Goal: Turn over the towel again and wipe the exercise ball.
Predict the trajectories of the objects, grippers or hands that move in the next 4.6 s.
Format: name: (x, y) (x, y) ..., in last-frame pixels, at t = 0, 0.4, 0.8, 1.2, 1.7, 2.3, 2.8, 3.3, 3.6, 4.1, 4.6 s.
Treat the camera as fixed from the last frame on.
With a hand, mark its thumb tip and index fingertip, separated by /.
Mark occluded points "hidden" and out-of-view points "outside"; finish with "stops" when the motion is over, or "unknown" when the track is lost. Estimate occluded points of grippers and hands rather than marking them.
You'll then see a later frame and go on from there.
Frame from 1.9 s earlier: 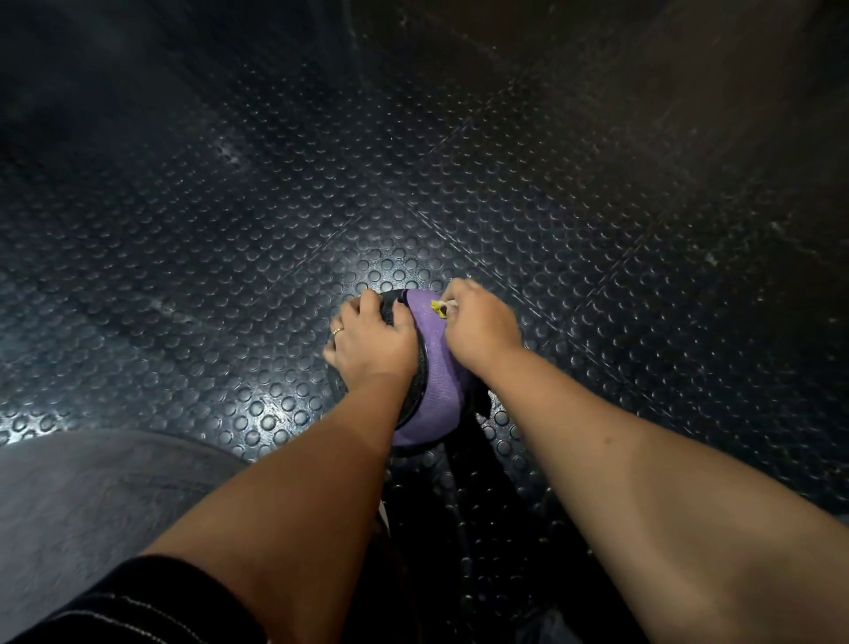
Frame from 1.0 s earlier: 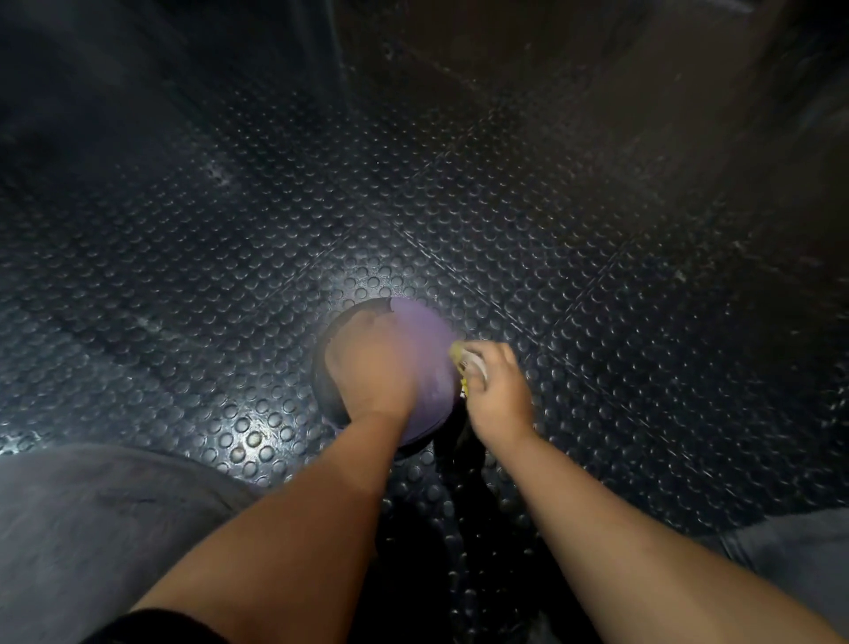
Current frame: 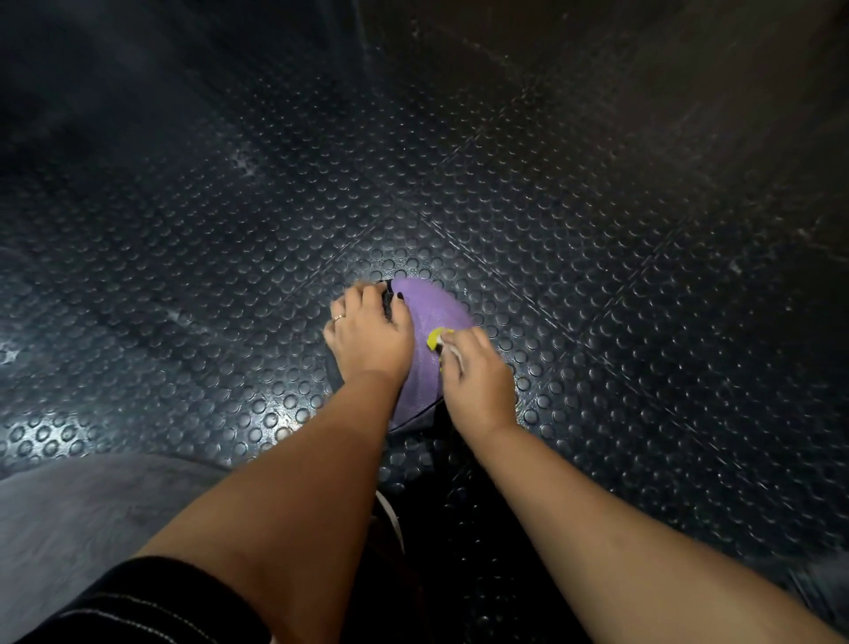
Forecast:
purple and black exercise ball: (405, 356) (405, 359) (402, 357) (403, 360) (404, 359) (395, 350) (397, 348) (397, 344) (394, 352) (406, 389) (409, 395)
dark towel with yellow trim: (452, 380) (449, 368) (442, 381) (466, 390) (475, 392) (442, 397) (470, 380) (451, 468) (543, 451) (528, 464) (464, 430)
left hand: (394, 296)/(381, 297) (391, 297)/(376, 295) (388, 297)/(374, 292) (393, 304)/(375, 297) (393, 302)/(376, 296) (369, 290)/(359, 287) (366, 291)/(353, 296) (357, 284)/(345, 292) (348, 303)/(321, 296) (386, 339)/(381, 332) (428, 363)/(421, 360)
right hand: (448, 348)/(439, 338) (444, 337)/(439, 333) (441, 344)/(435, 341) (470, 340)/(467, 338) (488, 349)/(482, 349) (448, 371)/(448, 370) (484, 331)/(476, 326) (462, 433)/(454, 432) (569, 394)/(569, 391) (545, 406)/(543, 401) (470, 393)/(463, 381)

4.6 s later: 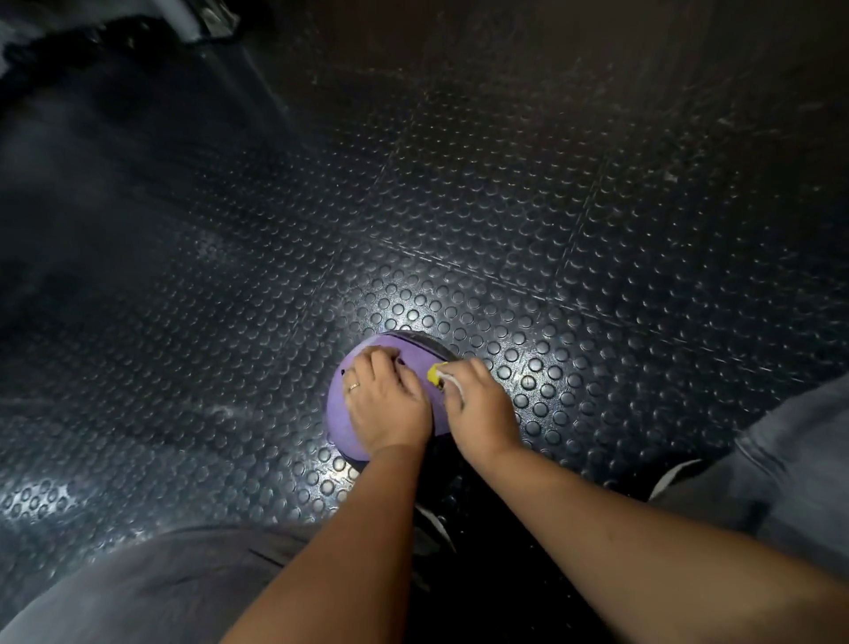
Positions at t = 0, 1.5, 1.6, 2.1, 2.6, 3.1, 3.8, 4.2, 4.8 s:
purple and black exercise ball: (394, 402) (384, 396) (377, 398) (371, 402) (377, 410) (377, 414) (438, 385) (442, 389) (417, 410)
dark towel with yellow trim: (452, 416) (425, 405) (415, 408) (397, 422) (465, 434) (462, 461) (525, 441) (548, 431) (467, 419)
left hand: (400, 368)/(396, 367) (352, 362)/(344, 362) (340, 365)/(334, 365) (314, 379)/(311, 382) (312, 391)/(308, 393) (303, 400)/(301, 408) (384, 358)/(366, 367) (387, 366)/(373, 375) (374, 384)/(354, 405)
right hand: (446, 381)/(437, 372) (423, 378)/(400, 370) (414, 384)/(391, 379) (396, 401)/(380, 397) (464, 396)/(455, 395) (447, 373)/(445, 402) (490, 361)/(487, 380) (481, 386)/(507, 395) (458, 385)/(443, 370)

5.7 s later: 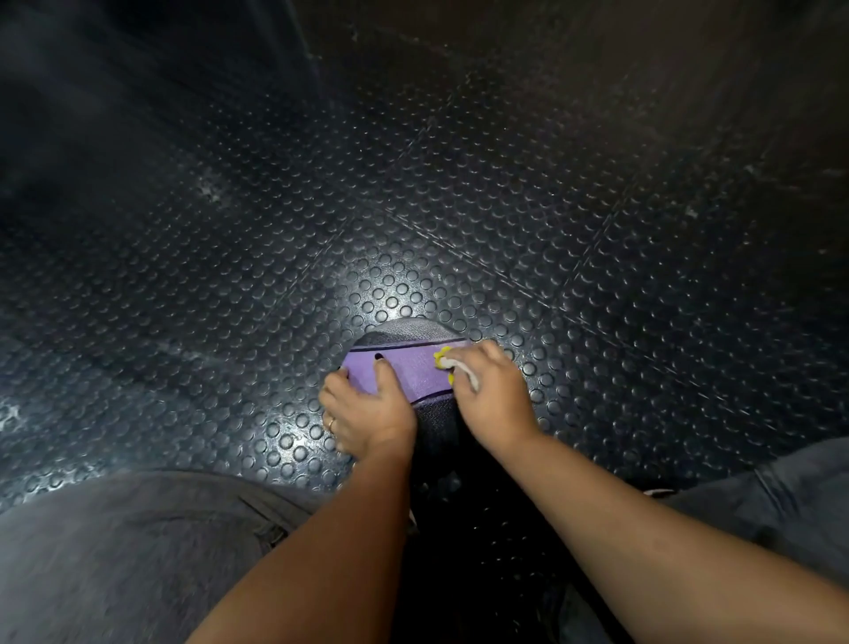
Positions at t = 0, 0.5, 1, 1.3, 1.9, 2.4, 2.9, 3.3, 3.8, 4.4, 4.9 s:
purple and black exercise ball: (409, 390) (417, 389) (416, 392) (423, 394) (411, 390) (423, 391) (424, 392) (424, 407) (423, 409) (411, 392) (408, 393)
dark towel with yellow trim: (460, 398) (496, 407) (465, 393) (497, 402) (444, 398) (493, 404) (499, 412) (540, 421) (487, 422) (444, 358) (459, 381)
left hand: (374, 360)/(347, 373) (385, 361)/(356, 370) (388, 364)/(358, 371) (395, 368)/(364, 372) (387, 367)/(357, 364) (392, 369)/(363, 364) (384, 365)/(367, 364) (397, 359)/(376, 355) (405, 356)/(398, 341) (397, 361)/(394, 344) (394, 352)/(392, 336)
right hand: (462, 371)/(445, 356) (498, 362)/(490, 353) (467, 361)/(447, 346) (501, 364)/(489, 351) (446, 380)/(427, 364) (505, 381)/(491, 362) (498, 370)/(481, 363) (551, 353)/(551, 361) (476, 398)/(453, 380) (434, 320)/(413, 316) (440, 339)/(425, 334)

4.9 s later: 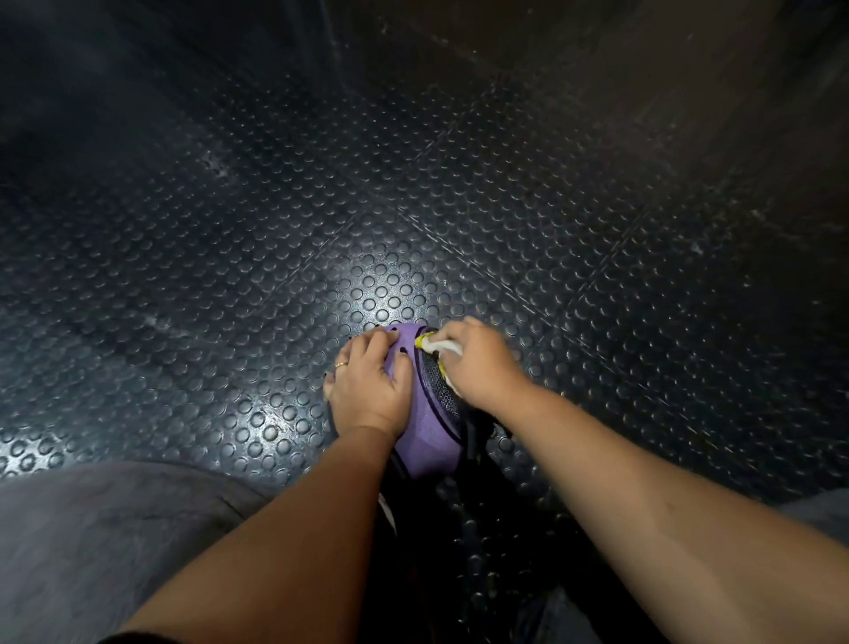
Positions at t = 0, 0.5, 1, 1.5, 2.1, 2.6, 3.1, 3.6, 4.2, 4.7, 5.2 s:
dark towel with yellow trim: (462, 392) (468, 402) (481, 409) (526, 455) (490, 407) (452, 425) (486, 402) (451, 431) (461, 397) (451, 411) (446, 407)
left hand: (399, 355)/(397, 338) (418, 365)/(413, 350) (435, 371)/(425, 355) (417, 344)/(413, 331) (404, 355)/(401, 329) (396, 341)/(397, 322) (407, 356)/(406, 332) (396, 346)/(401, 322) (403, 343)/(406, 325) (403, 341)/(409, 321) (392, 325)/(394, 313)
right hand: (447, 347)/(432, 340) (461, 348)/(448, 343) (462, 359)/(455, 360) (518, 410)/(510, 402) (487, 352)/(475, 341) (445, 400)/(445, 393) (479, 343)/(466, 342) (450, 408)/(437, 399) (442, 348)/(429, 347) (448, 369)/(436, 363) (434, 366)/(422, 362)

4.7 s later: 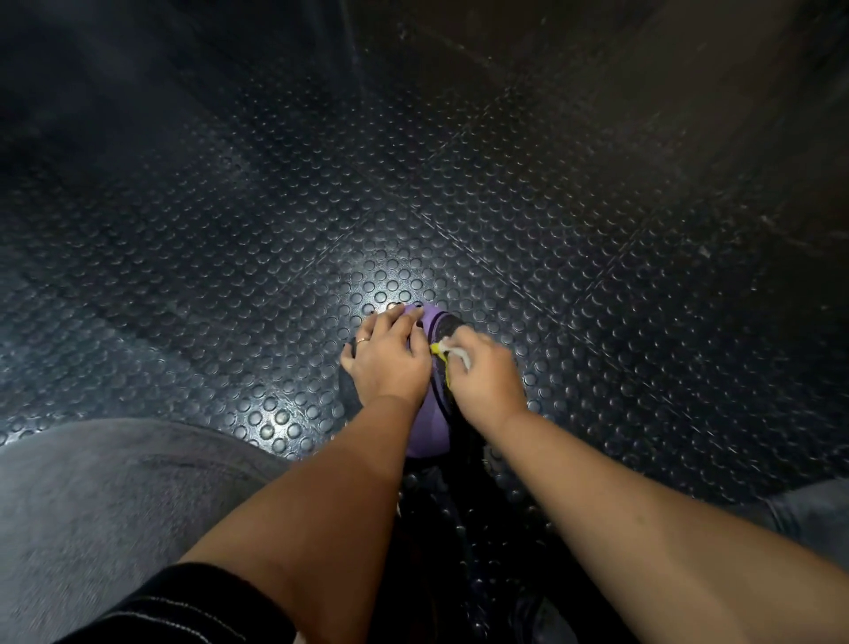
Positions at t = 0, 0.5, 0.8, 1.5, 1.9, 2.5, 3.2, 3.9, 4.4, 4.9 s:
dark towel with yellow trim: (458, 396) (453, 391) (434, 407) (456, 371) (512, 460) (462, 393) (468, 383) (492, 417) (466, 387) (499, 437)
left hand: (413, 328)/(419, 309) (403, 312)/(406, 302) (385, 305)/(389, 296) (408, 314)/(410, 304) (389, 297)/(394, 298) (375, 350)/(360, 355) (382, 352)/(366, 330) (379, 355)/(366, 333) (379, 350)/(367, 332) (372, 345)/(367, 330)
right hand: (456, 354)/(444, 349) (443, 352)/(432, 348) (430, 383)/(420, 376) (453, 330)/(446, 327) (522, 422)/(520, 418) (462, 376)/(447, 360) (469, 366)/(466, 351) (501, 369)/(495, 363) (463, 369)/(462, 359) (514, 409)/(507, 401)

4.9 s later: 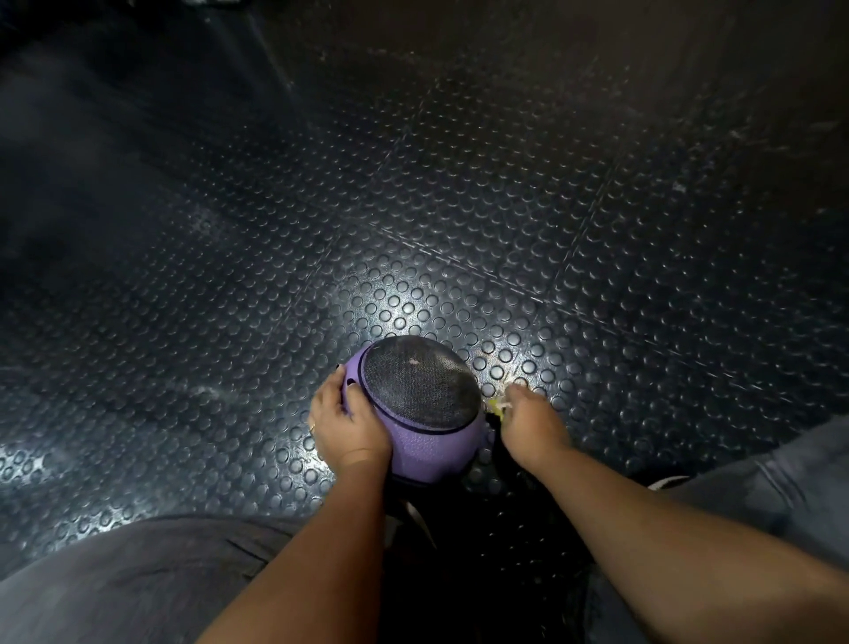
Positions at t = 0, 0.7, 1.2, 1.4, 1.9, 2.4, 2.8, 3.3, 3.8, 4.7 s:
purple and black exercise ball: (414, 408) (399, 402) (385, 406) (384, 406) (392, 403) (398, 399) (391, 403) (401, 405) stops
dark towel with yellow trim: (504, 438) (500, 430) (447, 417) (443, 425) (476, 423) (481, 405) (465, 419) (487, 429) (454, 414) (472, 420)
left hand: (347, 384)/(343, 368) (346, 371)/(325, 373) (314, 378)/(309, 369) (315, 380)/(311, 369) (324, 374)/(319, 362) (344, 361)/(332, 352) (353, 360)/(342, 346) (365, 366)/(355, 349) (369, 368)/(357, 350) (378, 369)/(363, 349)
right hand: (512, 406)/(504, 399) (505, 380)/(504, 364) (444, 394)/(442, 380) (439, 406)/(437, 396) (471, 378)/(463, 371) (475, 353)/(471, 356) (461, 387)/(456, 373) (490, 394)/(486, 385) (439, 377)/(435, 372) (463, 375)/(461, 369)

